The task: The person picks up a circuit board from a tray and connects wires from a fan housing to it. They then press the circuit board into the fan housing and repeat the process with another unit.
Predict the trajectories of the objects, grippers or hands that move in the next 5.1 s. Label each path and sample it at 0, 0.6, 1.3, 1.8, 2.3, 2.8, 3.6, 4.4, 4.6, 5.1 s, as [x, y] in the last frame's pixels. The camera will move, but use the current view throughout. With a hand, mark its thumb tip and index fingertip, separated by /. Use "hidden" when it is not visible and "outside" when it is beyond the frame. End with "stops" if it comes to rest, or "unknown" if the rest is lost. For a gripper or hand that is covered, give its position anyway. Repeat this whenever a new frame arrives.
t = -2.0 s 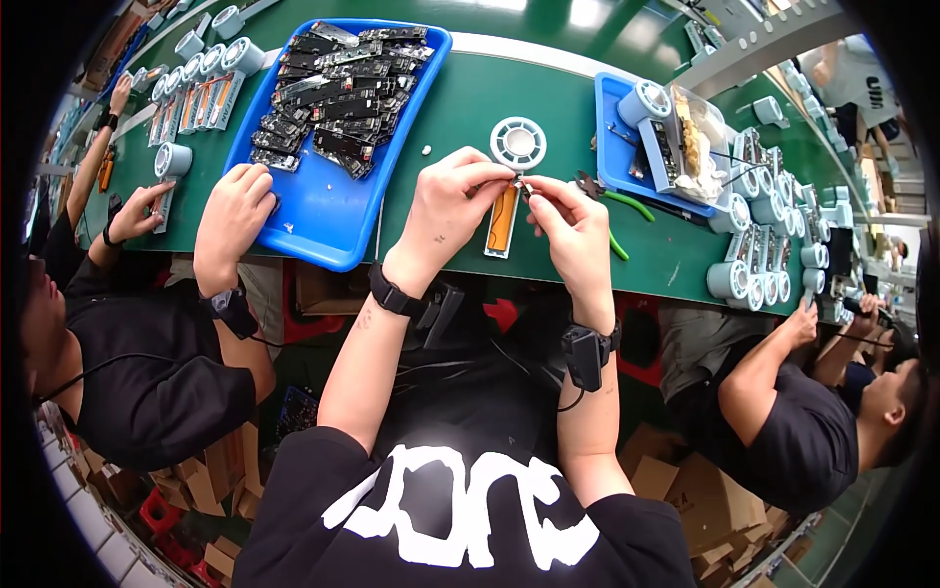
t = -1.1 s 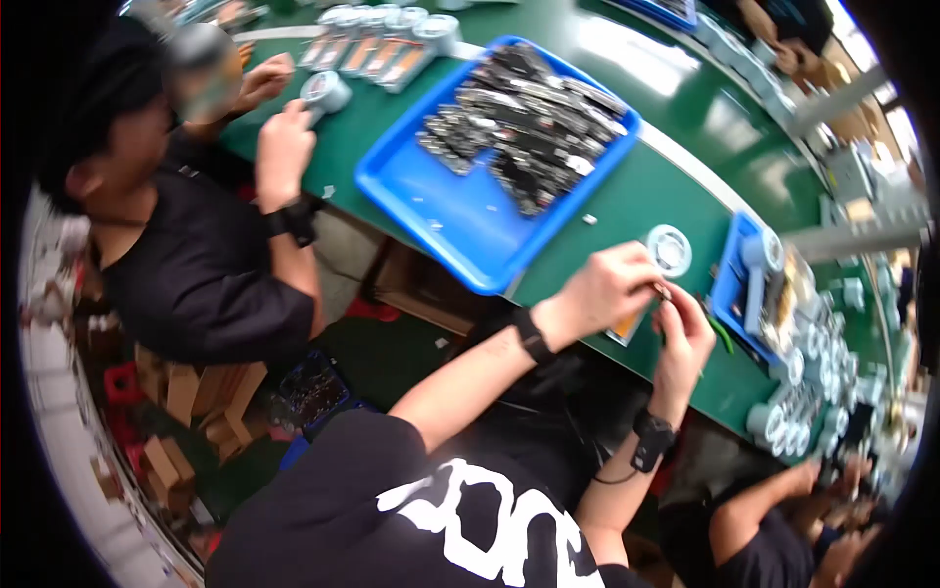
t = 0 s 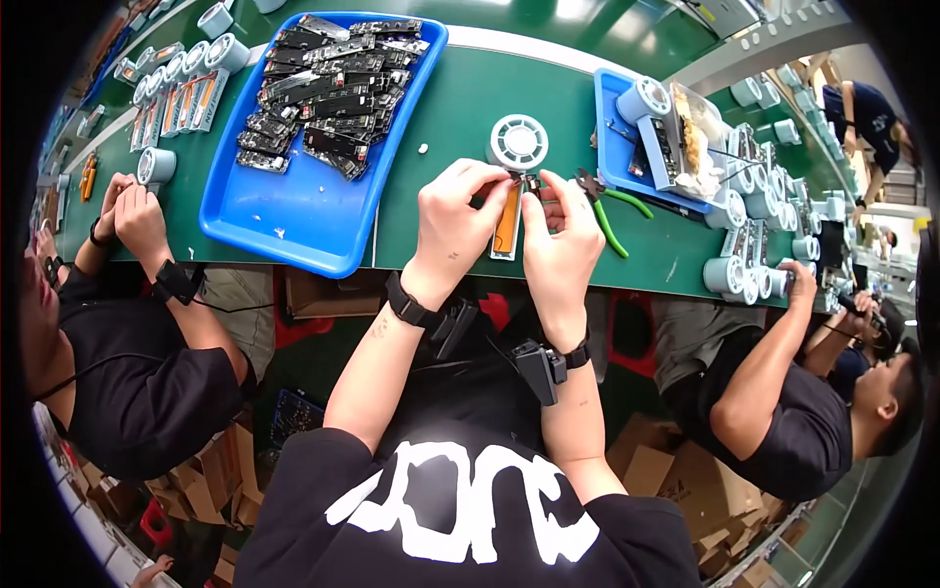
light blue fan housing: [515, 156] [515, 156] [490, 145] [537, 157] outside outside [625, 4] stops
black circuit board: [532, 191] [512, 193] [495, 179] [552, 196] outside [576, 0] [631, 26] stops
light blue fan housing: [222, 65] [222, 65] [222, 65] [222, 65] [222, 65] [222, 65] [224, 66] [475, 144] [495, 170] [497, 163]
left hand: [503, 182]/[503, 169] [488, 188]/[491, 170] [467, 183]/[470, 167] [261, 269]/[247, 241] [250, 235]/[212, 211] [247, 234]/[217, 206] [248, 238]/[234, 210] [251, 222]/[252, 225] [261, 200]/[256, 205] [301, 160]/[302, 118]
right hand: [525, 198]/[537, 178] [499, 185]/[515, 169] [487, 196]/[506, 174] [514, 212]/[536, 164] outside outside [236, 74]/[218, 42] [513, 153]/[473, 87] [525, 178]/[485, 125] [523, 212]/[521, 168]

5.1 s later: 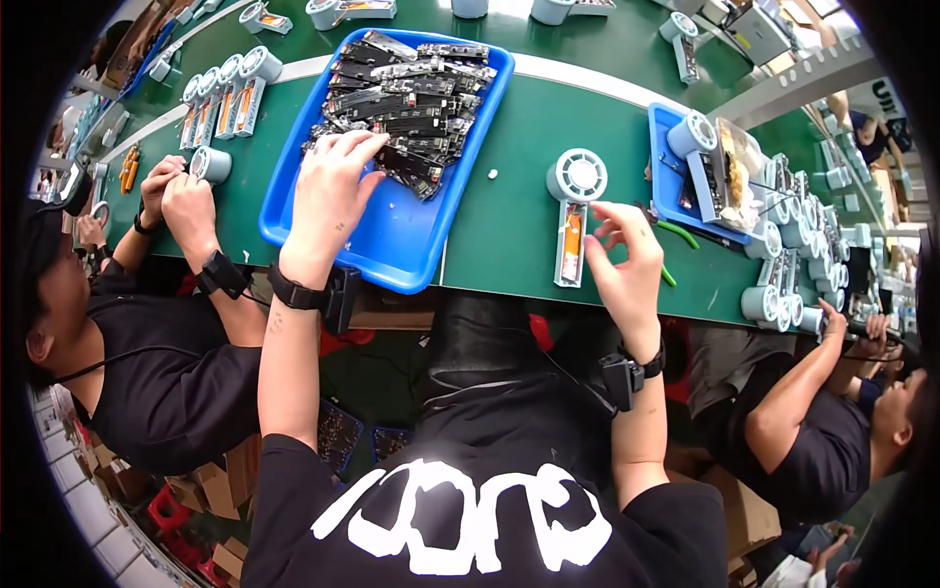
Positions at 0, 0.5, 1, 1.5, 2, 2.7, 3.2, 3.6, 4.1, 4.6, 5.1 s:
black circuit board: hidden hidden hidden hidden hidden [414, 172] [411, 184] [404, 193] [396, 203] [543, 264] [529, 230]
left hand: [380, 176]/[383, 136] [250, 250]/[278, 195] [562, 247]/[559, 211] [564, 250]/[559, 238] [590, 283]/[587, 262] [386, 188]/[393, 162] [401, 199]/[409, 165] [396, 196]/[398, 174] [390, 219]/[382, 211] [572, 291]/[552, 271] [556, 228]/[549, 221]
right hand: [590, 241]/[592, 201] [584, 226]/[584, 212] [594, 231]/[595, 223] [576, 245]/[576, 227] [616, 261]/[613, 249] [581, 251]/[577, 239] [577, 247]/[579, 240] [580, 235]/[579, 220] [594, 248]/[596, 240] [604, 261]/[607, 250] [580, 229]/[581, 217]

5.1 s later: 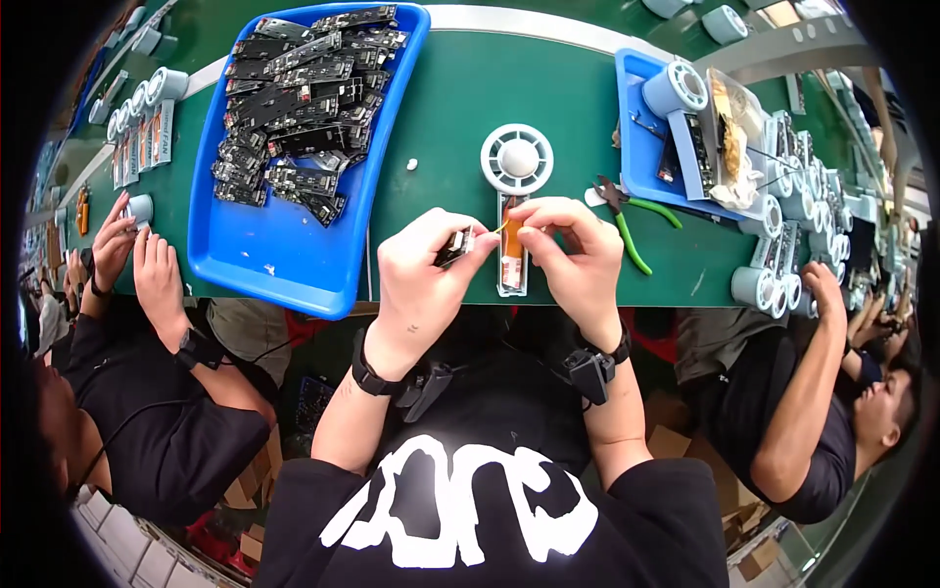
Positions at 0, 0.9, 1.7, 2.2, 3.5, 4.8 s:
black circuit board: [455, 245] [404, 247] [501, 277] [508, 281] [515, 276] hidden
left hand: [488, 237]/[478, 230] [427, 234]/[441, 229] [515, 280]/[503, 282] [507, 290]/[505, 235] [496, 276]/[504, 251] [512, 285]/[520, 274]
right hand: [522, 233]/[520, 220] [464, 242]/[463, 232] [546, 264]/[538, 258] [552, 280]/[546, 273] [526, 268]/[522, 264] [533, 266]/[525, 264]

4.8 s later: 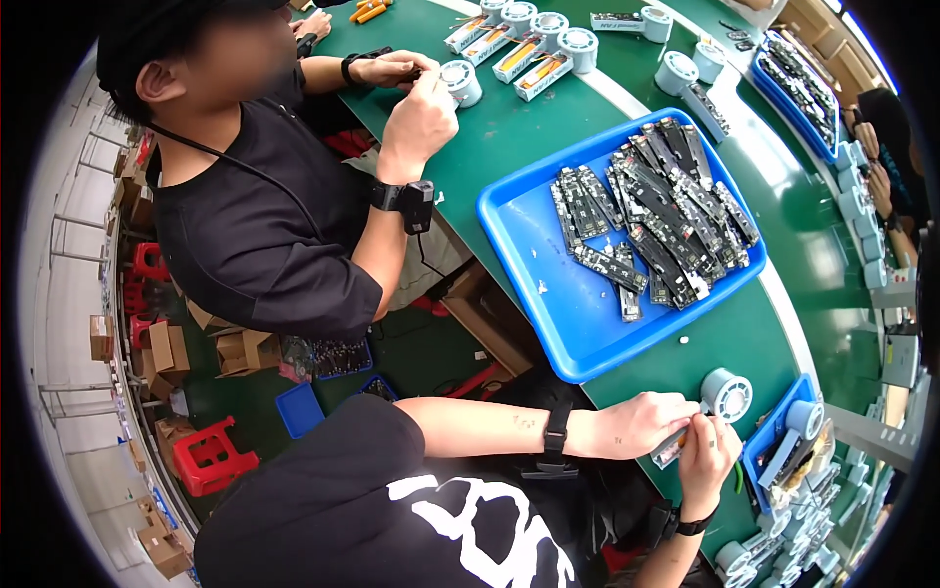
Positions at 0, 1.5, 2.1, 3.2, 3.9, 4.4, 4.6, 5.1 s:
black circuit board: hidden [691, 388] [686, 396] [697, 408] [709, 434] [744, 432] [740, 447] [722, 425]
left hand: [684, 423]/[688, 420] [686, 386]/[705, 378] [678, 395]/[699, 384] [693, 409]/[711, 391] [687, 399]/[712, 386] [706, 412]/[718, 407] [718, 417]/[724, 413] [722, 400]/[729, 395]
right hand: [694, 422]/[696, 418] [696, 390]/[705, 388] [689, 399]/[696, 395] [702, 414]/[712, 404] [694, 428]/[731, 414] [733, 435]/[754, 410] [731, 453]/[751, 430] [715, 430]/[735, 402]

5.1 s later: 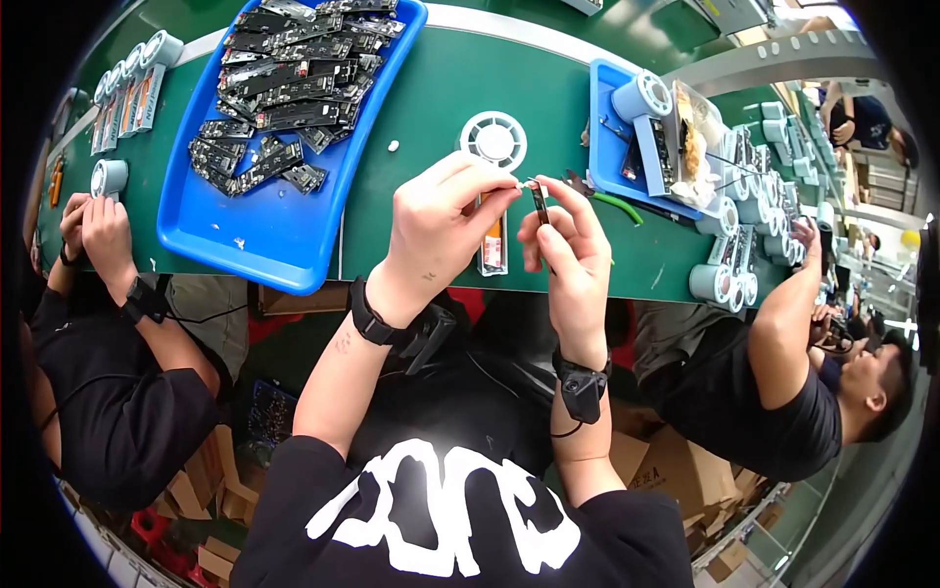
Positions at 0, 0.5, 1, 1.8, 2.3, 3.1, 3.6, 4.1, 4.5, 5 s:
black circuit board: [543, 215] [535, 214] [547, 216] [542, 207] [531, 204] [560, 181] [550, 216] [550, 223] stops
left hand: [509, 192]/[508, 181] [506, 201]/[509, 189] [512, 205]/[512, 194] [504, 195]/[498, 188] [498, 196]/[499, 180] [504, 213]/[504, 198] [519, 214]/[514, 206] [522, 218]/[512, 213] stops
right hand: [537, 227]/[537, 178] [529, 234]/[532, 184] [537, 236]/[546, 186] [539, 224]/[531, 179] [541, 221]/[516, 179] [557, 202]/[553, 158] [544, 238]/[550, 193] [545, 243]/[549, 201] [548, 246]/[549, 204] [550, 244]/[541, 202]

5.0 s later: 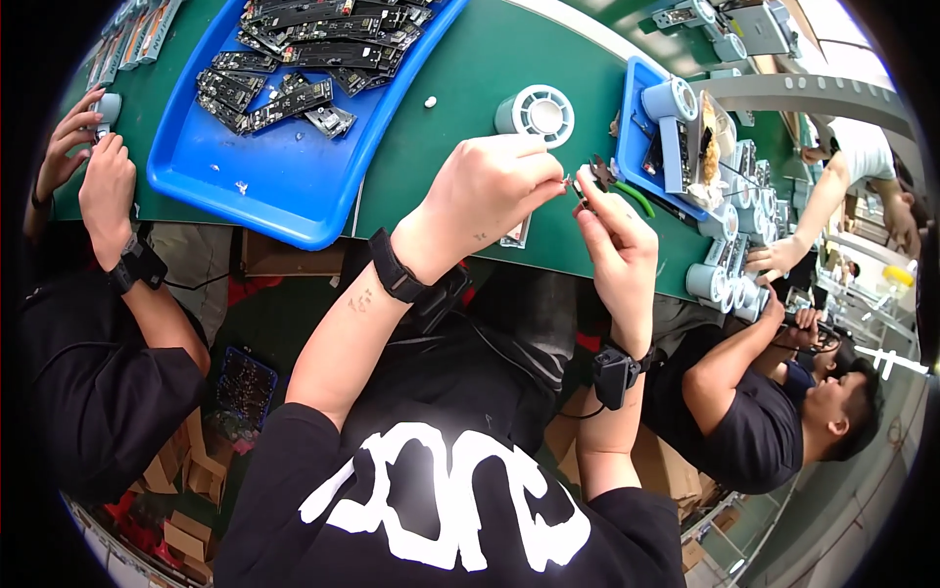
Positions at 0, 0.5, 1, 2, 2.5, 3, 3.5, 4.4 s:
black circuit board: [582, 196] [580, 195] [585, 186] [561, 170] [566, 179] [554, 174] [558, 185] [566, 179]
left hand: [557, 188]/[553, 179] [554, 188]/[557, 174] [537, 174]/[535, 147] [523, 155]/[523, 146] [526, 152]/[525, 140] [520, 161]/[520, 149] [525, 159]/[535, 150] [521, 158]/[524, 150]
right hand: [582, 214]/[580, 172] [586, 213]/[573, 169] [588, 206]/[583, 165] [564, 184]/[556, 153] [564, 194]/[566, 160] [552, 190]/[554, 153] [554, 200]/[554, 160] [563, 198]/[556, 159]

